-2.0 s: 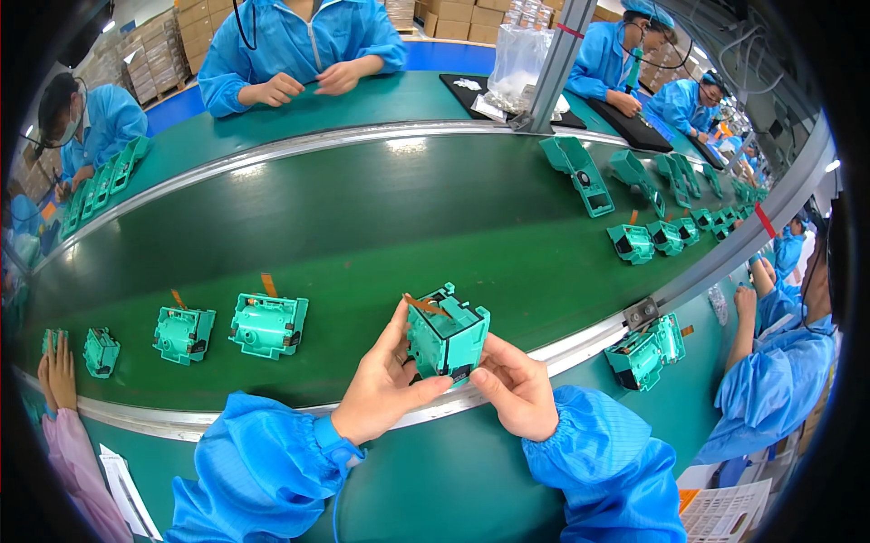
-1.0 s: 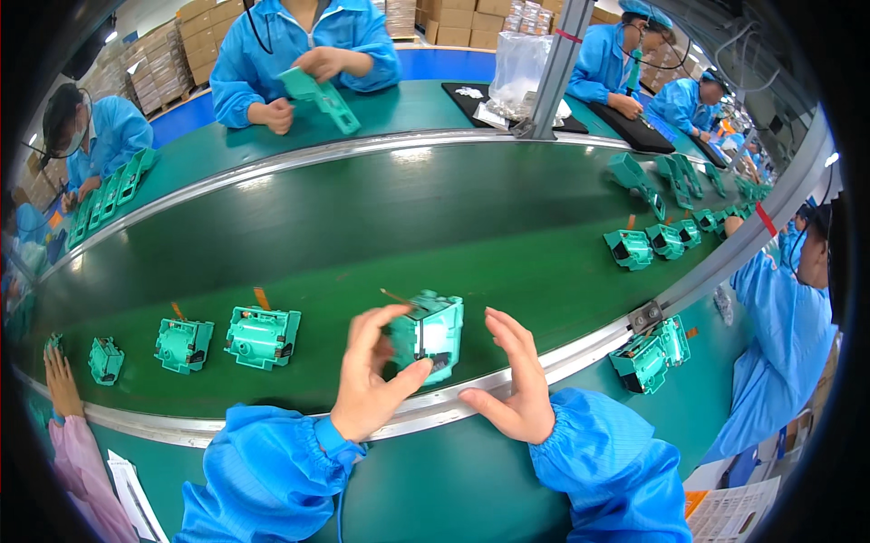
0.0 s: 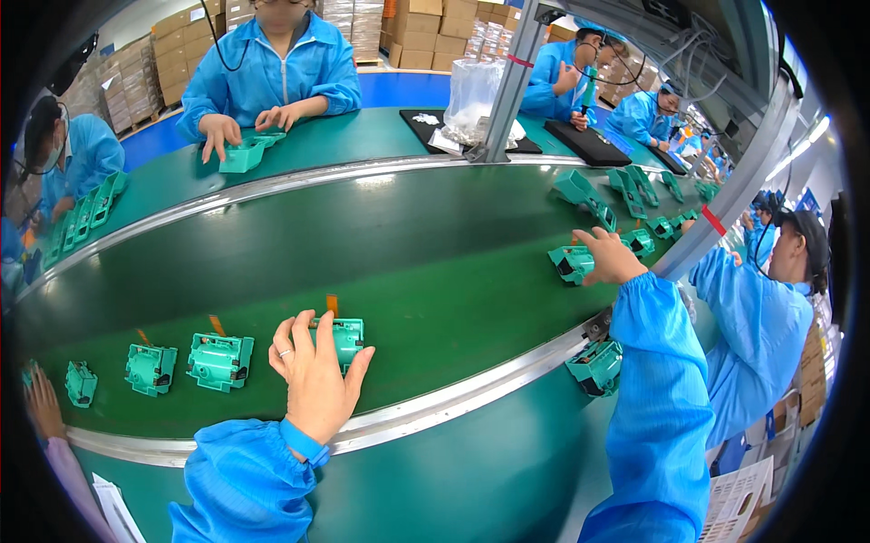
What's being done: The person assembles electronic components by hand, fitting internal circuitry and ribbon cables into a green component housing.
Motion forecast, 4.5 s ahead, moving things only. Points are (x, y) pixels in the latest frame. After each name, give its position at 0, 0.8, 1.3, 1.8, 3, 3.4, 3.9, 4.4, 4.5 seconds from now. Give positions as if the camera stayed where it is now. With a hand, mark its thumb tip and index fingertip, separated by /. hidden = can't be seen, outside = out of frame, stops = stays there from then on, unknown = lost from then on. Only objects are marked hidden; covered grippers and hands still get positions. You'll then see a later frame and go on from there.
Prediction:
green housing with ribbon cable: (336, 343) (312, 342) stops
green housing with ribbon cable: (571, 263) (554, 260) (429, 372) (441, 356) (447, 359) (437, 350) (437, 346) (424, 355) (424, 355)
left hand: (364, 357)/(329, 318) (426, 406)/(436, 382) (442, 413)/(415, 332) (423, 397)/(407, 326) (419, 400)/(409, 333) (412, 385)/(400, 324) (426, 391)/(401, 321) (371, 355)/(419, 343) (369, 356)/(417, 345)
right hand: (589, 287)/(579, 233) (568, 287)/(563, 234) (478, 406)/(448, 345) (453, 398)/(472, 322) (485, 354)/(454, 344) (477, 360)/(451, 340) (469, 374)/(449, 343) (453, 401)/(473, 339) (449, 406)/(470, 340)

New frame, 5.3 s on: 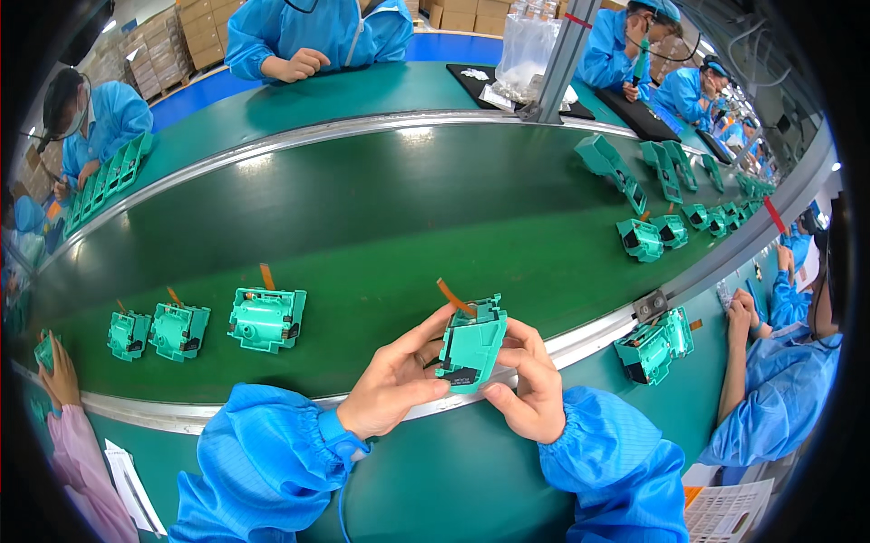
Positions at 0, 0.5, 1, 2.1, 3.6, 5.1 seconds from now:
green housing with ribbon cable: (472, 346) (469, 347) (472, 344) (424, 322) (405, 320) (405, 320)
left hand: (447, 390)/(453, 307) (456, 395)/(455, 313) (457, 398)/(451, 316) (436, 354)/(424, 301) (463, 384)/(488, 366) (461, 382)/(480, 374)
right hand: (477, 393)/(479, 356) (472, 392)/(473, 369) (471, 394)/(470, 364) (473, 376)/(473, 352) (477, 371)/(469, 349) (482, 363)/(471, 352)

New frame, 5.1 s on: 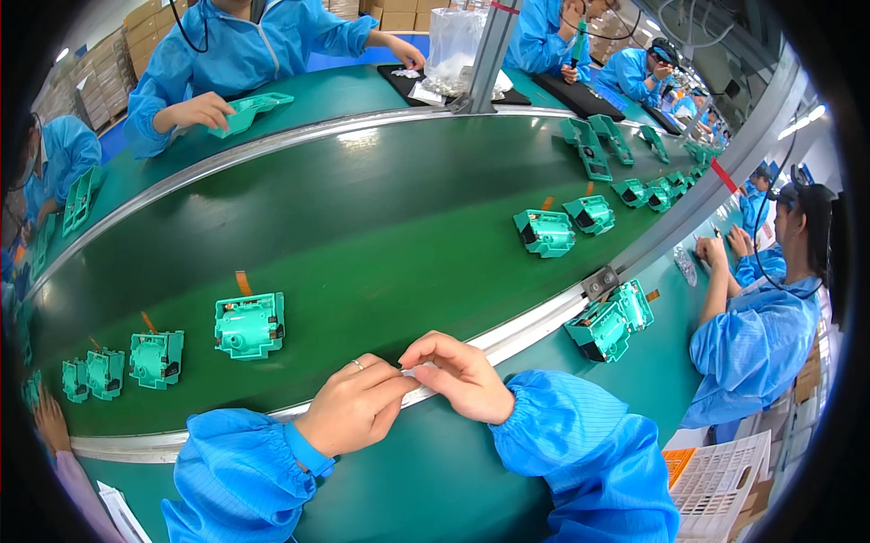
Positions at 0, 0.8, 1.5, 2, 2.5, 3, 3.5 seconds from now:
green housing with ribbon cable: (545, 232) (545, 232) (545, 232) (545, 232) (545, 232) (518, 246) (505, 260)
left hand: (397, 395)/(416, 384) (394, 392)/(406, 387) (387, 389)/(393, 387) (384, 390)/(388, 389) (385, 388)/(397, 384) (387, 390)/(401, 386) (389, 387)/(399, 358)
right hand: (417, 372)/(403, 361) (412, 362)/(404, 341) (399, 374)/(391, 355) (396, 376)/(388, 355) (452, 306)/(487, 251) (495, 293)/(511, 253) (492, 295)/(491, 282)

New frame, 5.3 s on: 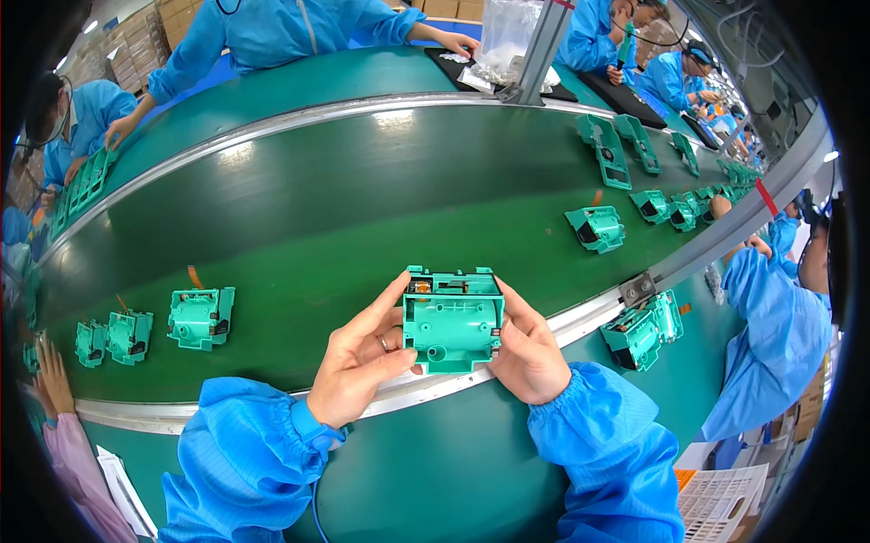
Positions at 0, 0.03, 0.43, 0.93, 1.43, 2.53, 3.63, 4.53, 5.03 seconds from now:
green housing with ribbon cable: (453, 320) (452, 321) (453, 321) (446, 312) (427, 320) (396, 304) (377, 289) (348, 291) (348, 291)
green housing with ribbon cable: (595, 228) (595, 228) (595, 228) (595, 228) (595, 228) (595, 228) (595, 228) (595, 228) (547, 261)
left hand: (412, 357)/(403, 273) (412, 357)/(403, 273) (414, 357)/(404, 273) (432, 377)/(398, 271) (446, 377)/(384, 273) (411, 341)/(390, 277) (394, 323)/(352, 256) (416, 350)/(417, 317) (421, 349)/(424, 318)
right hand: (504, 326)/(482, 270) (504, 326)/(479, 272) (502, 328)/(475, 275) (488, 340)/(473, 282) (467, 366)/(463, 312) (469, 348)/(470, 310) (468, 345)/(466, 323) (523, 295)/(551, 247) (528, 284)/(571, 236)

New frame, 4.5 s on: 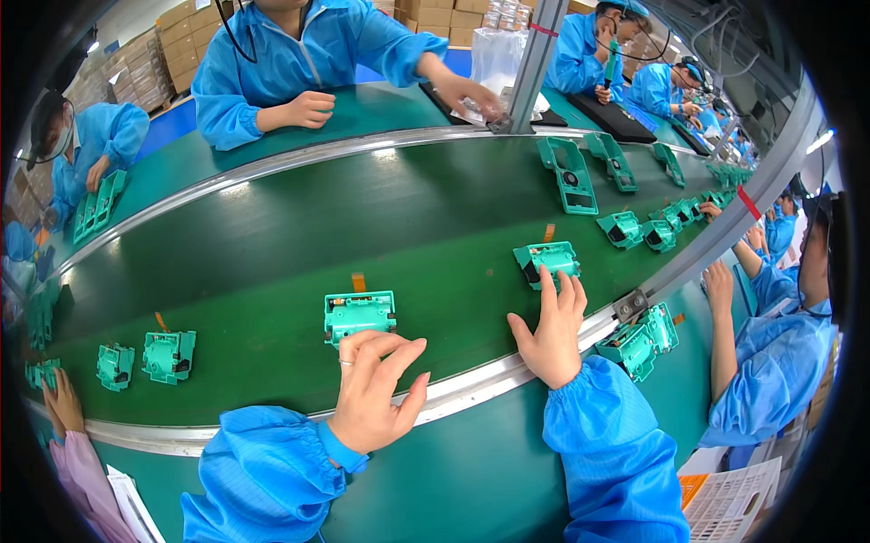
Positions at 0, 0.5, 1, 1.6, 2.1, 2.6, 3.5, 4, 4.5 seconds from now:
green housing with ribbon cable: (548, 263) (541, 283) (477, 327) (459, 342) (458, 341) (457, 341) (457, 344) (437, 344) (418, 344)
left hand: (418, 377)/(419, 344) (423, 376)/(426, 346) (444, 388)/(419, 314) (430, 377)/(416, 310) (428, 376)/(414, 308) (428, 378)/(414, 310) (433, 384)/(409, 306) (446, 394)/(404, 308) (361, 338)/(425, 331)
right hand: (520, 318)/(546, 270) (525, 308)/(566, 258) (482, 365)/(505, 306) (485, 376)/(509, 296) (503, 343)/(474, 320) (503, 343)/(475, 315) (506, 353)/(479, 318) (469, 381)/(462, 345) (464, 398)/(476, 334)

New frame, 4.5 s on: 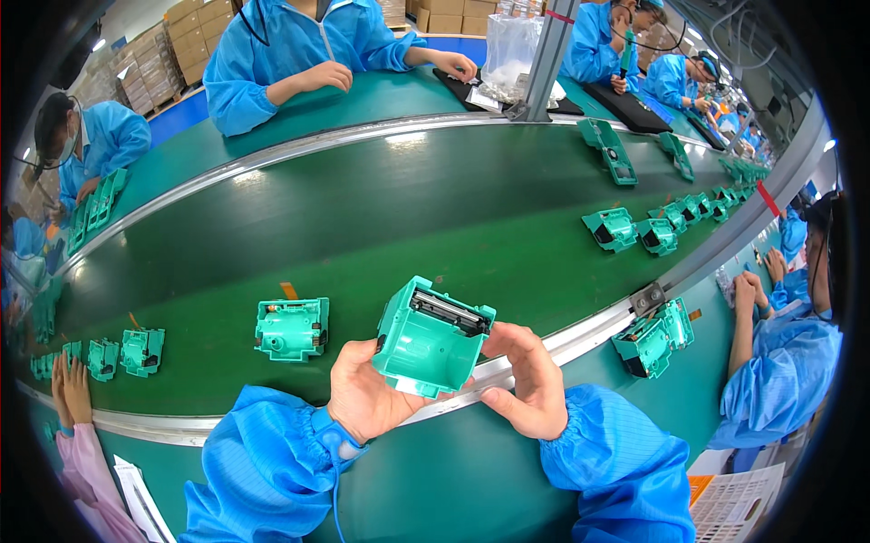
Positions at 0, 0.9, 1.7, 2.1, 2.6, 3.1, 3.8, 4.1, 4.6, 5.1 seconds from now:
green housing with ribbon cable: (434, 339) (394, 323) (333, 327) stops
green housing with ribbon cable: (610, 229) (610, 229) (610, 229) (610, 229) (592, 232) (599, 241) (485, 326) (462, 340) (490, 331) (503, 330)
left hand: (367, 329)/(436, 321) (430, 352)/(384, 292) (409, 356)/(428, 333) (442, 385)/(466, 367) (446, 383)/(466, 366) (447, 383)/(467, 367) (469, 393)/(423, 298) (469, 393)/(431, 299) (464, 389)/(435, 294) (465, 389)/(435, 291)
right hand: (478, 395)/(492, 325) (477, 366)/(476, 337) (478, 361)/(477, 339) (518, 314)/(536, 273) (550, 288)/(584, 240) (553, 289)/(580, 246) (498, 367)/(490, 352) (484, 389)/(475, 384) (521, 336)/(499, 299) (524, 337)/(497, 306)

